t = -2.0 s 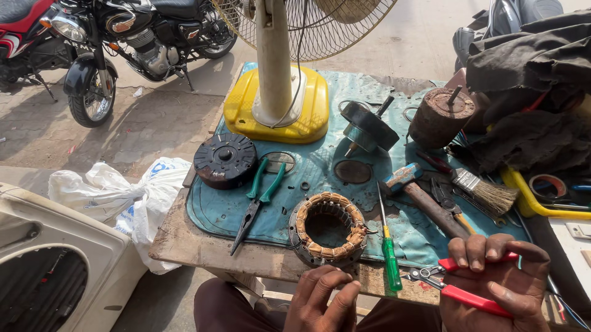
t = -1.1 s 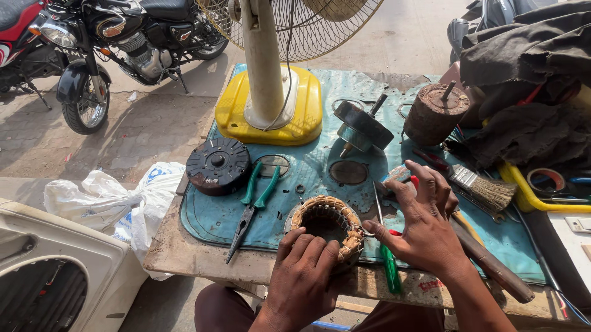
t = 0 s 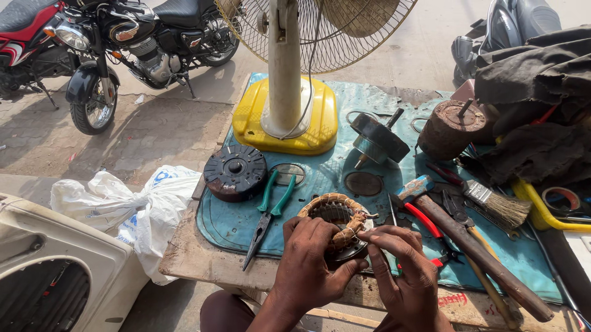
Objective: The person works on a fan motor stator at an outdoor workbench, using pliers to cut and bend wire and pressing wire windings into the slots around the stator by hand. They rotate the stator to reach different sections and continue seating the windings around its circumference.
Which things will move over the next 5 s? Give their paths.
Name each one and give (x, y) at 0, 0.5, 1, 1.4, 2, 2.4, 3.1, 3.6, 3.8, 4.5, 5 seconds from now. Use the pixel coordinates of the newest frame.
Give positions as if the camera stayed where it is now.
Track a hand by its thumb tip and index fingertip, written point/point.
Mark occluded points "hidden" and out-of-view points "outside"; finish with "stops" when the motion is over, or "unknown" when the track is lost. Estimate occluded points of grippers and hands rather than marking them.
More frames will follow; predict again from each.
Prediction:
copper-wound motor stator: (334, 225) (331, 220) (334, 221) (334, 219) (337, 219) (340, 229) (334, 226) (329, 225) (330, 226) (346, 240) (347, 242)
left hand: (363, 265)/(342, 239) (360, 257)/(337, 231) (361, 260)/(339, 233) (364, 261)/(343, 234) (348, 249)/(343, 244) (361, 283)/(353, 252) (350, 271)/(347, 250) (348, 280)/(338, 254) (356, 277)/(346, 250) (340, 243)/(338, 233) (338, 246)/(337, 234)
right hand: (368, 248)/(371, 239) (358, 239)/(359, 225) (362, 242)/(361, 226) (361, 232)/(365, 215) (362, 250)/(360, 233) (385, 247)/(398, 223) (364, 257)/(359, 227) (360, 255)/(347, 213) (363, 255)/(345, 225) (370, 273)/(375, 256) (361, 274)/(373, 273)

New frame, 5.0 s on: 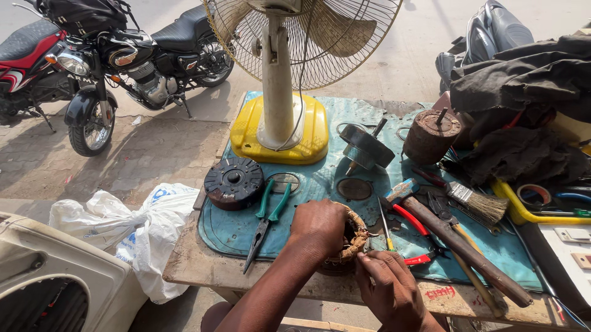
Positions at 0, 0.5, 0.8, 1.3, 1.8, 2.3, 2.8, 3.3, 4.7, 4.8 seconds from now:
copper-wound motor stator: (344, 238) (341, 236) (333, 230) (333, 231) (334, 237) (334, 237) (331, 230) (330, 229) (326, 226) (325, 227)
left hand: (335, 238)/(334, 228) (344, 235)/(341, 229) (339, 270)/(342, 258) (347, 274)/(348, 254) (301, 273)/(291, 265) (313, 279)/(305, 273) (343, 278)/(343, 260) (339, 281)/(343, 270) (349, 248)/(346, 237) (353, 244)/(351, 241)
right hand: (357, 259)/(367, 255) (353, 271)/(369, 264) (362, 284)/(367, 266) (375, 301)/(384, 286) (359, 264)/(361, 256) (346, 280)/(354, 280) (350, 270)/(358, 262) (342, 278)/(366, 278) (426, 268)/(433, 245) (430, 258)/(439, 237)

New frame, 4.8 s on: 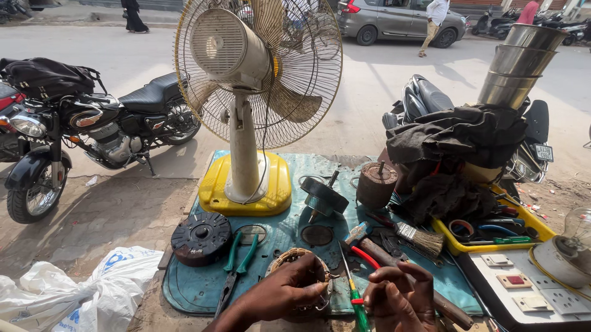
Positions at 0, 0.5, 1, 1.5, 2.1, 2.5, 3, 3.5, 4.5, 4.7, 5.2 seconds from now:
copper-wound motor stator: (295, 271) (299, 289) (294, 280) (287, 278) (289, 276) (292, 279) (288, 282) stops
thin white binding thread: hidden (301, 290) (295, 285) (295, 285) (309, 327) outside (300, 331) (293, 313) (286, 313) (287, 315) (292, 313)
left hand: (321, 282)/(319, 280) (314, 249)/(305, 246) (278, 261)/(272, 253) (284, 305)/(289, 292) (284, 317)/(290, 303) (291, 320)/(294, 305) (291, 306)/(294, 294) (281, 331)/(286, 314) (284, 326)/(287, 314) (284, 324)/(287, 309) (284, 321)/(288, 311)
right hand: (389, 289)/(394, 269) (311, 317)/(318, 302) (303, 309)/(307, 306) (299, 305)/(304, 304) outside outside (340, 320)/(341, 315) (317, 300)/(316, 290) (303, 311)/(290, 282) (303, 315)/(291, 292) (304, 312)/(292, 300)

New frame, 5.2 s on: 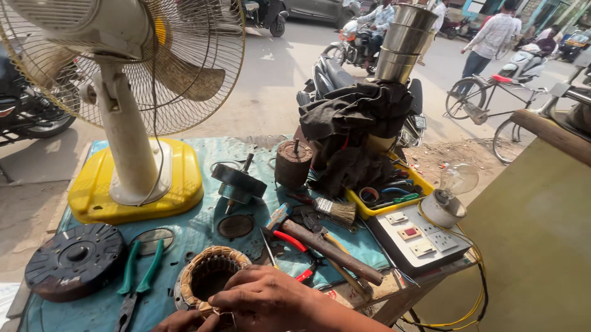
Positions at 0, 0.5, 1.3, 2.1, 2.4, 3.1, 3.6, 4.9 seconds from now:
thin white binding thread: (222, 314) (219, 312) (252, 250) (222, 320) (243, 312) outside outside (222, 312)
left hand: (215, 321)/(218, 309) (210, 311)/(216, 300) (201, 310)/(207, 299) outside outside (205, 327)/(209, 306) (207, 326)/(210, 314) outside/(202, 306)
right hand: (235, 310)/(218, 303) (223, 308)/(214, 290) (294, 197)/(279, 181) outside outside outside outside (222, 302)/(216, 291)

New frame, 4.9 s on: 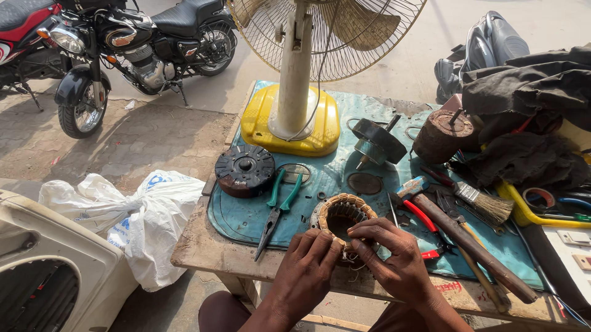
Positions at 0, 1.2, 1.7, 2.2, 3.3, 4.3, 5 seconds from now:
copper-wound motor stator: (344, 225) (344, 224) (340, 222) (341, 222) (340, 216) (358, 224) (358, 224)
thin white binding thread: (351, 255) (347, 263) hidden hidden (343, 241) (381, 218) (346, 226)
left hand: (327, 262)/(337, 242) (327, 270)/(335, 250) (326, 253)/(328, 246) (314, 248)/(322, 245) (326, 249)/(327, 237) (360, 237)/(360, 214) (341, 249)/(337, 248)
right hand: (356, 246)/(353, 234) (360, 272)/(361, 263) (345, 258)/(342, 250) (342, 260)/(338, 248) (349, 235)/(355, 238) (437, 172)/(426, 191) (362, 184)/(364, 169)

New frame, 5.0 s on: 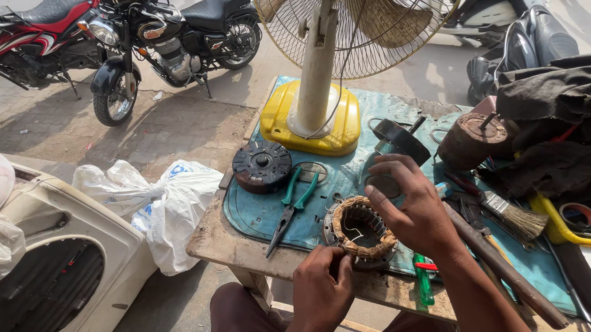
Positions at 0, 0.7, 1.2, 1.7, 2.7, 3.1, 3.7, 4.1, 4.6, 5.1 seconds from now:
copper-wound motor stator: (361, 231) (359, 230) (355, 222) (362, 226) (365, 218) (365, 211) (366, 210) (364, 212) stops
thin white binding thread: (354, 235) (340, 250) (329, 264) (371, 267) (373, 267) (366, 267) (364, 273) (363, 278) (361, 283) (355, 288)
left hand: (347, 259)/(343, 257) (337, 255)/(330, 250) (305, 294)/(306, 287) unknown
right hand: (372, 194)/(375, 178) (371, 261)/(374, 250) (364, 254)/(363, 241) (379, 269)/(380, 262) (381, 259)/(384, 253) (378, 251)/(383, 241) (376, 246)/(381, 246) (374, 251)/(380, 247) (381, 256)/(393, 249) (372, 254)/(391, 247)

